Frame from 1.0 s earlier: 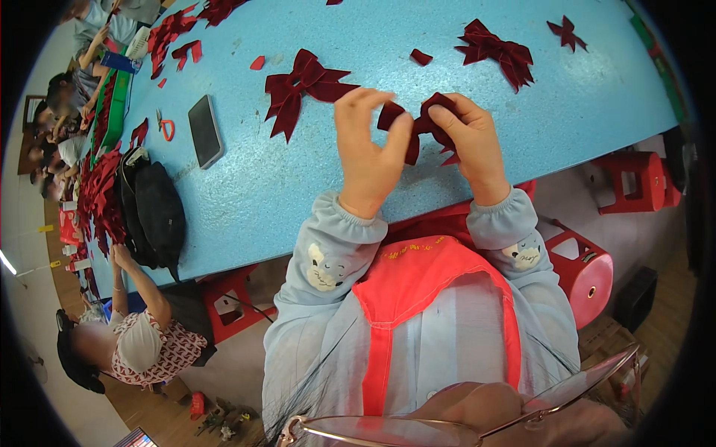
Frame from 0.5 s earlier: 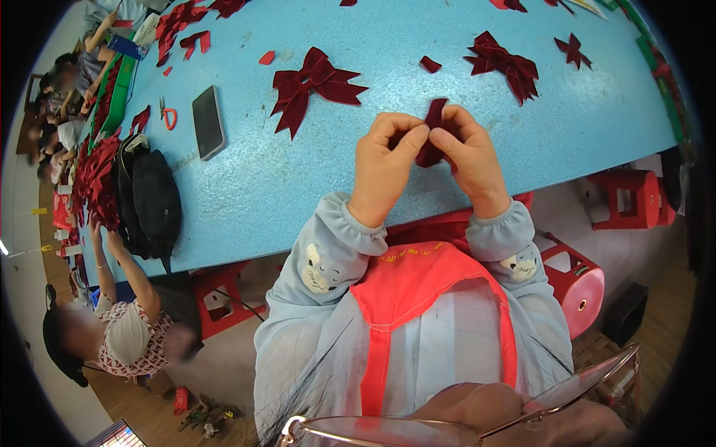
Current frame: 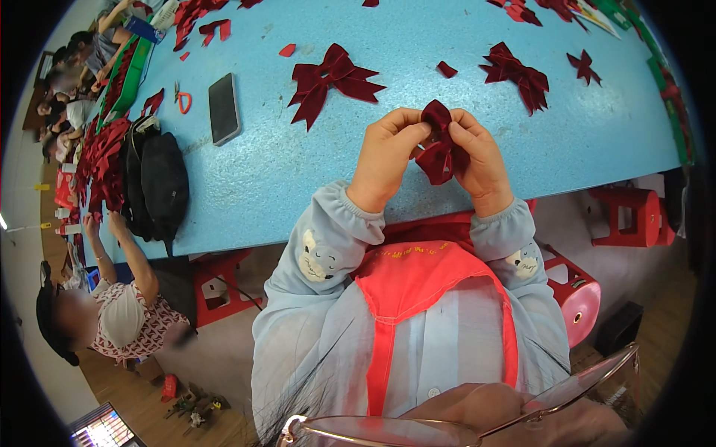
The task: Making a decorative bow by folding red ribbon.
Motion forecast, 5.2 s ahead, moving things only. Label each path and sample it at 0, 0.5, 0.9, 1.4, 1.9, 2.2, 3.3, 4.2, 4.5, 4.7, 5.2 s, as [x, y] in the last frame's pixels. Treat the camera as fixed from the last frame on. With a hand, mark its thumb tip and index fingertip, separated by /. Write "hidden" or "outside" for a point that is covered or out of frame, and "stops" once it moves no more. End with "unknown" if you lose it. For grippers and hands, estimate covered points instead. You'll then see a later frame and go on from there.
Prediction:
dark red velvet ribbon bow: [439, 141] [421, 143] [436, 141] [431, 147] [417, 139] [414, 143] [435, 134] [422, 135] [440, 137] [444, 142] [439, 137]
left hand: [432, 132]/[435, 121] [414, 133]/[413, 121] [424, 141]/[427, 120] [414, 139]/[429, 121] [389, 131]/[399, 115] [398, 130]/[398, 117] [432, 146]/[430, 137] [406, 120]/[408, 115] [428, 136]/[424, 124] [444, 151]/[442, 134] [428, 146]/[433, 128]
right hand: [455, 126]/[443, 119] [432, 148]/[424, 136] [457, 127]/[444, 120] [445, 135]/[434, 131] [423, 139]/[421, 131] [430, 134]/[431, 126] [444, 138]/[439, 126] [450, 131]/[447, 117] [457, 133]/[455, 122] [463, 138]/[459, 128] [460, 143]/[453, 131]

